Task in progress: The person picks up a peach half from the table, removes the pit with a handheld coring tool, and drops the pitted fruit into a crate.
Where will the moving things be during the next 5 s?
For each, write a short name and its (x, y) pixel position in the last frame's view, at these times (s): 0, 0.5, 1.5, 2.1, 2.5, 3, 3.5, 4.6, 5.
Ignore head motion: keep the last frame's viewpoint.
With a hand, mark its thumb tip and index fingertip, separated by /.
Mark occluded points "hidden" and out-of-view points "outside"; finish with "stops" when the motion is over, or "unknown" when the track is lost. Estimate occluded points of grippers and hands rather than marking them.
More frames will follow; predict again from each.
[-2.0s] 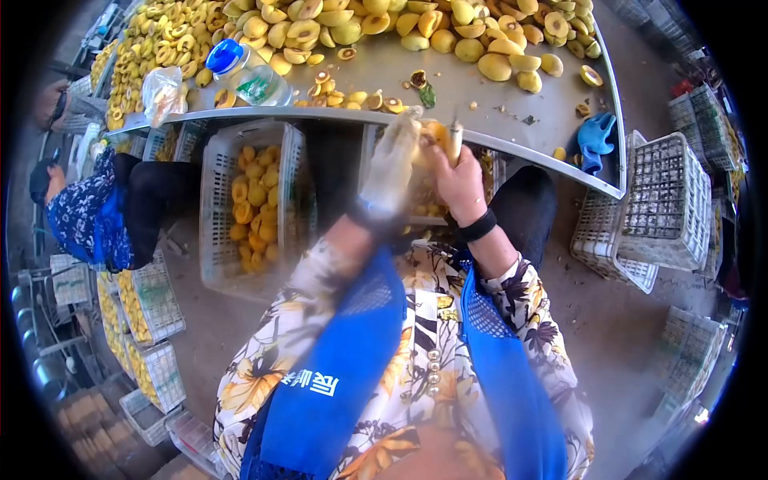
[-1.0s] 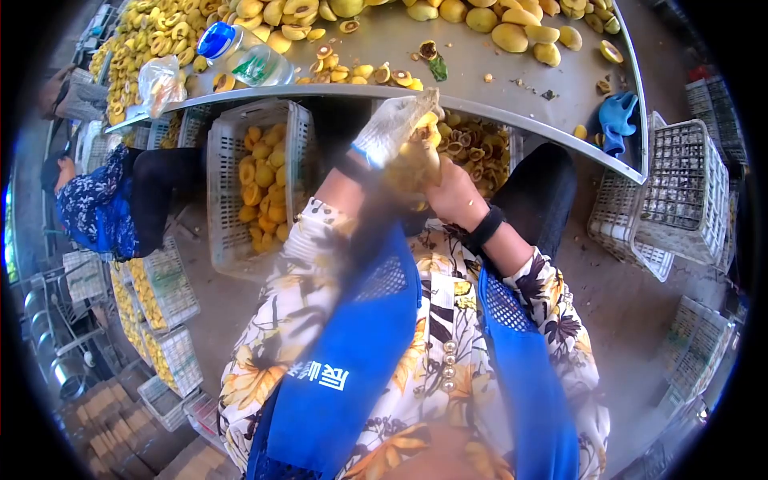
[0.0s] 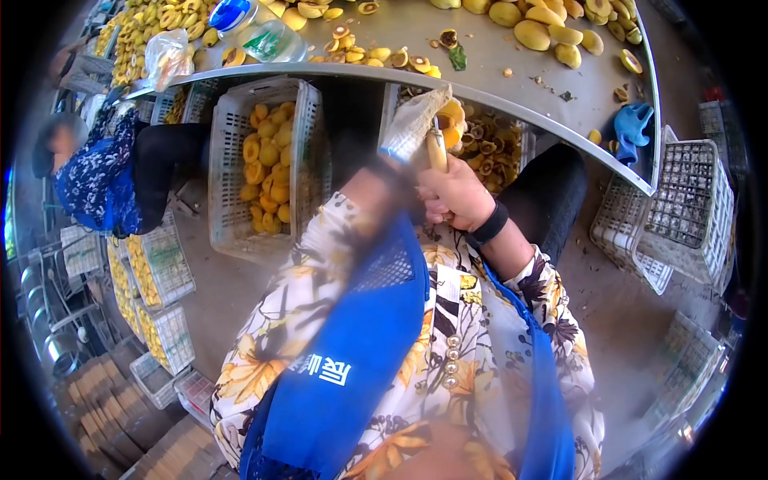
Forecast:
wooden-handled coring tool: (436, 144) (446, 144) (479, 154) (520, 52) (435, 39) (489, 53) (469, 52) (495, 58) outside
yellow peach half: (450, 121) (359, 106) hidden hidden hidden hidden hidden hidden hidden
bunch of peach pits and scraps: (379, 55) (379, 55) (379, 55) (379, 55) (435, 59) (480, 77) hidden hidden hidden
heap of peach halves: (516, 14) (516, 14) (516, 14) (516, 14) (516, 14) (516, 14) (516, 14) (516, 14) outside
left hand: (443, 90)/(455, 103) (329, 80)/(361, 92) (256, 161)/(246, 153) (377, 51)/(361, 33) (436, 73)/(427, 53) (489, 84)/(488, 70) (416, 44)/(414, 26) (439, 27)/(425, 16) outside
right hand: (422, 180)/(422, 173) (435, 161)/(438, 163) (461, 170)/(469, 161) (527, 77)/(526, 56) (444, 62)/(439, 46) (493, 90)/(490, 75) (468, 51)/(473, 32) (494, 79)/(497, 67) outside

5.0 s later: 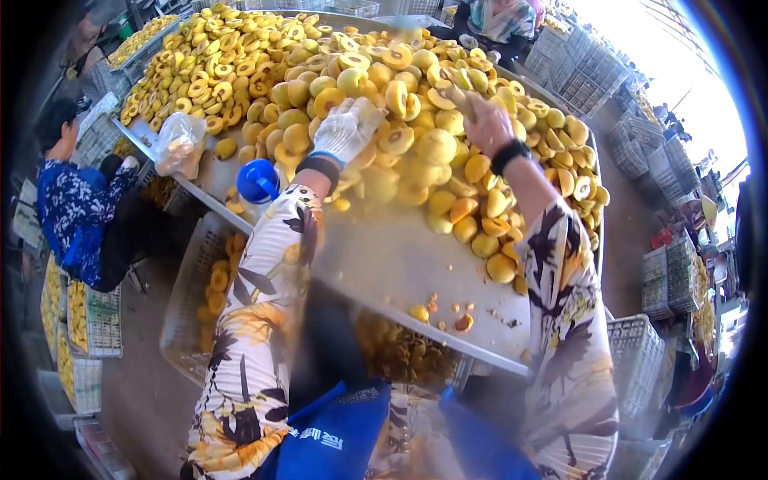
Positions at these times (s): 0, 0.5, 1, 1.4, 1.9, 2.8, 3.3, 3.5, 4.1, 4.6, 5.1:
wooden-handled coring tool: (460, 101) (411, 87) (487, 180) (529, 258) (554, 151) (501, 105) (523, 185) (532, 194) hidden hidden (481, 217)
heap of peach halves: (414, 150) (411, 140) (470, 240) (481, 305) (486, 219) (458, 201) (464, 259) (479, 268) (470, 278) stops
left hand: (379, 116)/(363, 101) (398, 116)/(382, 105) (471, 212)/(466, 187) (487, 281)/(482, 264) (492, 119)/(491, 106) (465, 98)/(473, 96) (510, 177)/(504, 166) (517, 193)/(514, 189) (511, 216)/(501, 191) (475, 224)/(472, 207) (444, 277)/(435, 245)
right hand: (460, 115)/(464, 97) (418, 99)/(420, 95) (493, 194)/(492, 186) (528, 271)/(531, 263) (552, 161)/(553, 146) (499, 122)/(508, 126) (516, 202)/(523, 206) (528, 213)/(536, 219) (501, 251)/(515, 224) (484, 259)/(500, 237) (472, 240)/(476, 239)

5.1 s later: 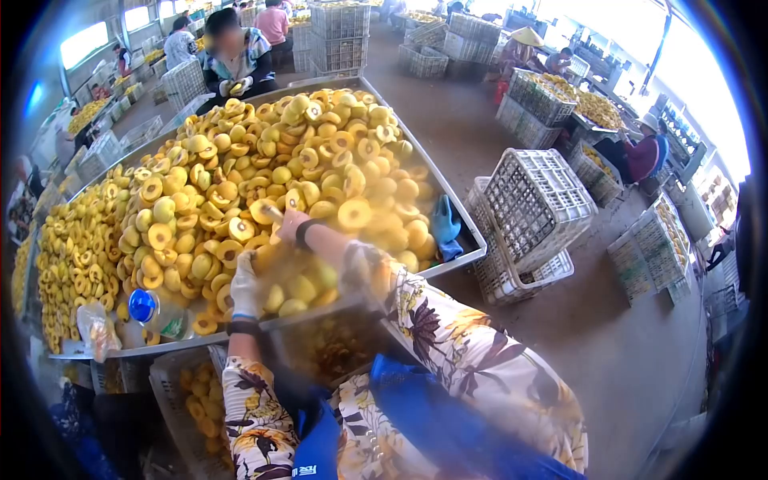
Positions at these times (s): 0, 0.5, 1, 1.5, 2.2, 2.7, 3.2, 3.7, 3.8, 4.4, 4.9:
wooden-handled coring tool: (272, 214) (333, 190) (316, 298) (334, 320) (328, 341) (322, 345) (321, 345) (346, 329) (348, 321) (296, 312) (316, 312)
yellow peach half: (354, 214) (309, 200) (313, 312) (316, 322) (322, 328) (312, 329) (322, 324) hidden hidden hidden hidden
yellow peach half: hidden (236, 317) (236, 317) (236, 317) (236, 317) (236, 317) (236, 317) (236, 317) (236, 317) (271, 324) (297, 322)
left hand: (274, 269)/(252, 255) (286, 292)/(272, 283) (287, 306)/(310, 299) (296, 318)/(306, 312) (304, 321)/(309, 314) (292, 326)/(299, 316) (299, 318)/(299, 317) (208, 350)/(189, 346) (231, 326)/(212, 314) (259, 311)/(259, 306) (298, 326)/(281, 312)
right hand: (278, 231)/(286, 229) (311, 205)/(323, 190) (319, 314)/(314, 281) (339, 333)/(350, 330) (334, 356)/(343, 347) (322, 358)/(332, 352) (325, 361)/(326, 362) (348, 346)/(356, 344) (347, 340)/(353, 339) (294, 329)/(297, 305) (316, 329)/(323, 317)

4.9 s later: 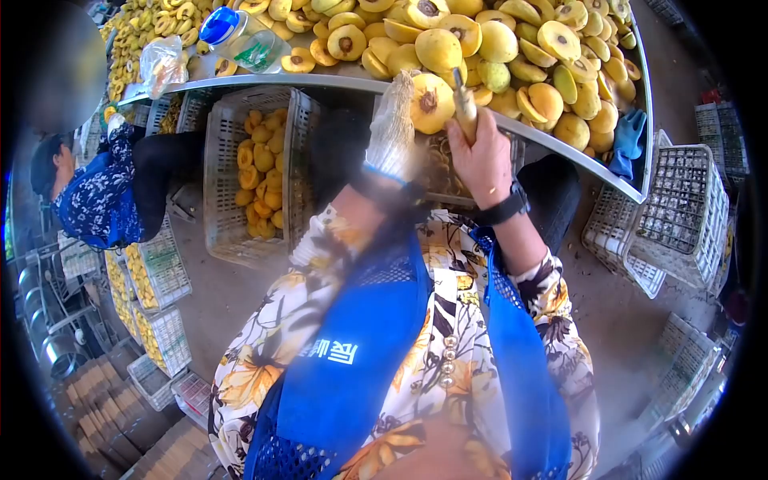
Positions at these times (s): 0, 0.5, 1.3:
wooden-handled coring tool: (463, 106) (441, 132) (450, 114)
left hand: (428, 108)/(414, 79) (417, 90)/(428, 80) (410, 94)/(419, 78)
right hand: (450, 125)/(466, 118) (435, 160)/(453, 157) (436, 128)/(451, 120)

